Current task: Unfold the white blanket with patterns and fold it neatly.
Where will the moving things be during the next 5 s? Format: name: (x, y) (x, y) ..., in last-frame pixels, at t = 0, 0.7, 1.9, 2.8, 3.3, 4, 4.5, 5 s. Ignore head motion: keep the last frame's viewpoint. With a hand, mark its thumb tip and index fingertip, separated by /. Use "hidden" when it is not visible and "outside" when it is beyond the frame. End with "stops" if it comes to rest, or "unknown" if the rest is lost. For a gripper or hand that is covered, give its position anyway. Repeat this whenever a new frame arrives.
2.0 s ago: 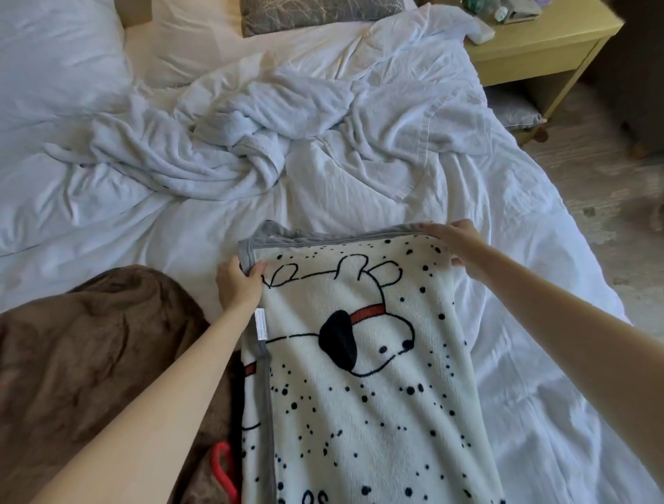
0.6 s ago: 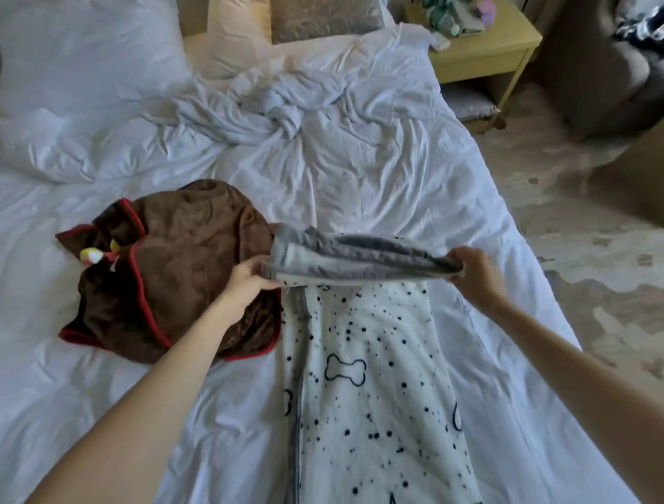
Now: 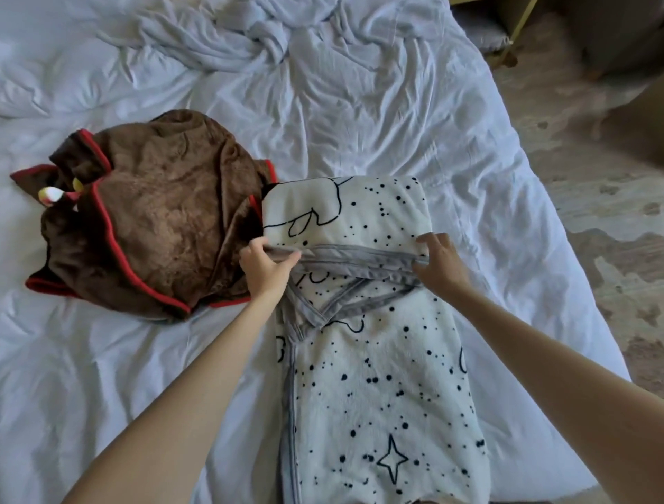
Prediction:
white patterned blanket with gray trim: (371, 338) (371, 324) (373, 327) (368, 304) (367, 301) (374, 352) (379, 367) (381, 380)
left hand: (299, 252)/(276, 248) (316, 199)/(314, 189) (302, 297)/(315, 274) (307, 208)/(284, 201) (306, 220)/(280, 220) (297, 326)/(285, 338) (323, 399)/(302, 395) (317, 492)/(309, 486)
right hand: (416, 266)/(418, 240) (359, 223)/(364, 210) (434, 280)/(424, 255) (394, 212)/(404, 209) (399, 227)/(410, 233) (434, 328)/(455, 331) (443, 421)/(449, 418) outside/(467, 499)

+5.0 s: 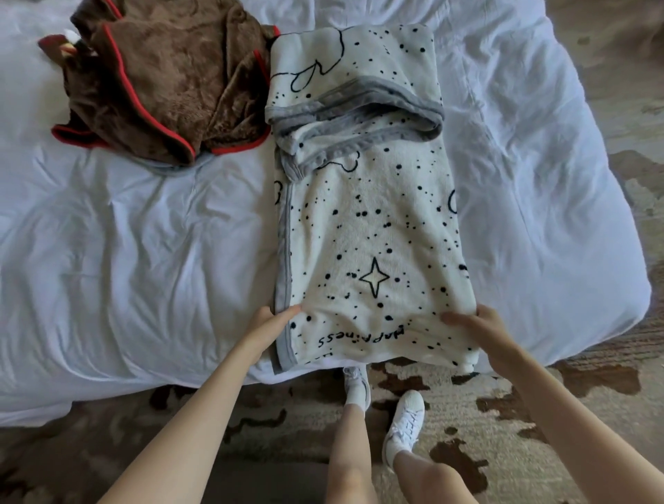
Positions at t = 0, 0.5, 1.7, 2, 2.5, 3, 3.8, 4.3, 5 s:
white patterned blanket with gray trim: (368, 203) (366, 187) (367, 164) (372, 152) (351, 51) (349, 72) (346, 88) (350, 82) (434, 44)
left hand: (302, 304)/(296, 306) (268, 226)/(270, 239) (288, 214)/(283, 228) (280, 193)/(260, 204) (245, 39)/(244, 47) (292, 53)/(270, 59) (323, 75)/(320, 54) (296, 76)/(270, 58) (358, 18)/(336, 54)
right hand: (439, 318)/(445, 313) (470, 223)/(461, 229) (444, 226)/(447, 230) (466, 184)/(484, 190) (471, 21)/(470, 17) (403, 30)/(437, 22) (375, 69)/(379, 48) (400, 65)/(431, 37) (527, 13)/(522, 44)

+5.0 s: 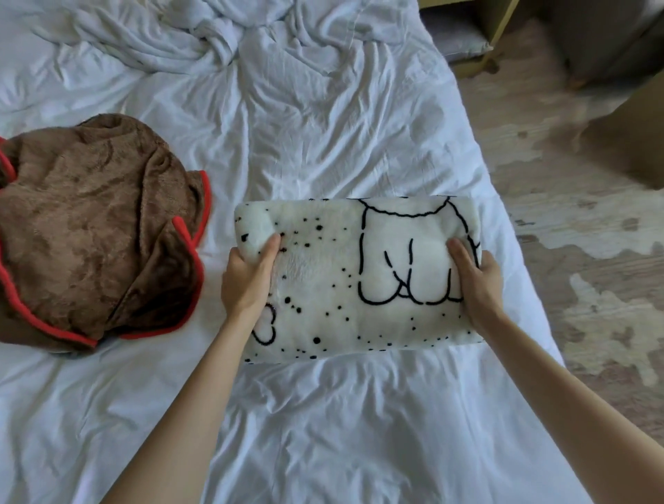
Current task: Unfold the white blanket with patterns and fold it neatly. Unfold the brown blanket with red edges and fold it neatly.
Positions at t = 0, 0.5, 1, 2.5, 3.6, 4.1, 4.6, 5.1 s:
white patterned blanket with gray trim: (359, 279) (400, 301) (411, 305) stops
brown blanket with red edges: (88, 231) (88, 231) (88, 231) (45, 210) (67, 29) (116, 154) (164, 201) (230, 136)
left hand: (276, 235)/(259, 247) (327, 258)/(296, 267) (196, 245)/(200, 248) outside unknown
right hand: (456, 239)/(456, 251) (497, 266)/(510, 265) (328, 239)/(338, 220) outside unknown

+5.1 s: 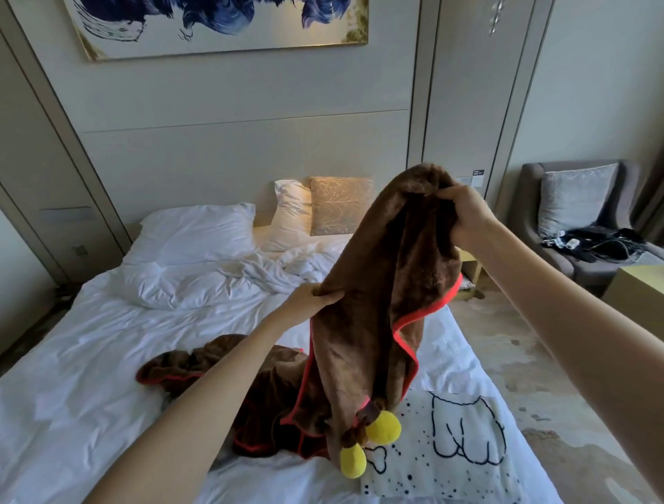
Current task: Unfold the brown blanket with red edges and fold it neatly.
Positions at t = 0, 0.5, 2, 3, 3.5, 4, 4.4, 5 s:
brown blanket with red edges: (363, 333) (377, 345) (348, 356) (342, 346) (316, 340) (297, 346) (283, 329) (280, 317)
left hand: (346, 294)/(342, 300) (313, 242)/(303, 247) (267, 258)/(268, 260) (333, 244)/(333, 241) (266, 207)/(267, 216) (202, 231)/(208, 239) (299, 227)/(306, 235) (269, 208)/(275, 214)
right hand: (432, 199)/(417, 178) (470, 263)/(466, 258) (429, 284)/(439, 288) (369, 237)/(364, 230) (351, 285)/(361, 288) (399, 329)/(403, 331) (333, 233)/(319, 233) (360, 254)/(357, 250)

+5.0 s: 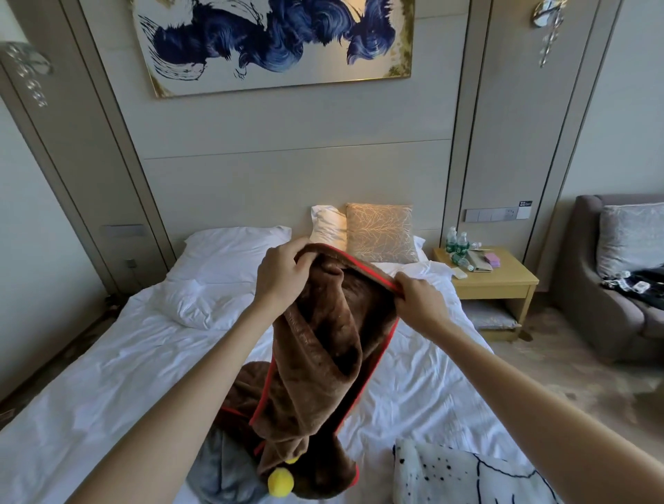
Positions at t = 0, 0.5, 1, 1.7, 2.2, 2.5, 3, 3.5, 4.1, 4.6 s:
brown blanket with red edges: (316, 364) (305, 356) (315, 284) (339, 422) (329, 416) (313, 402) (335, 411) (327, 400) (351, 381) (371, 424)
left hand: (312, 248)/(317, 254) (262, 229)/(265, 241) (215, 153)/(225, 169) (335, 289)/(345, 310) (261, 299)/(263, 314) (208, 290)/(210, 308) (317, 277)/(324, 277) (313, 274)/(320, 280) (258, 264)/(259, 278) (378, 322)/(370, 336)
right hand: (403, 298)/(400, 293) (411, 334)/(411, 337) (440, 144)/(438, 141) (356, 294)/(337, 289) (374, 294)/(384, 324) (401, 304)/(434, 322) (345, 251)/(356, 264) (377, 328)/(395, 328) (453, 328)/(457, 327) (427, 280)/(403, 278)

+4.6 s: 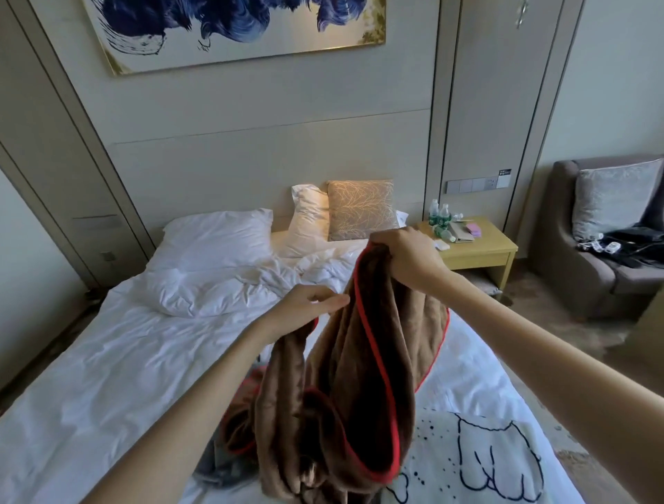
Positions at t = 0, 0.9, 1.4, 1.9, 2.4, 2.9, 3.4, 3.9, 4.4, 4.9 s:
brown blanket with red edges: (348, 395) (336, 385) (334, 404) (368, 400) (355, 403) (354, 390) (332, 386) (339, 394) (363, 377) (389, 385)
left hand: (349, 296)/(344, 311) (268, 269)/(278, 272) (367, 329)/(374, 323) (345, 307)/(365, 295) (352, 280)/(346, 254) (321, 254)/(316, 251) (279, 237)/(279, 236) (339, 257)/(338, 245) (365, 311)/(372, 303) (401, 327)/(386, 328)
right hand: (398, 251)/(375, 250) (421, 323)/(433, 322) (449, 274)/(436, 270) (390, 278)/(384, 263) (368, 282)/(359, 272) (414, 304)/(407, 302) (425, 338)/(419, 326) (349, 264)/(351, 260) (388, 237)/(386, 230) (457, 242)/(457, 238)

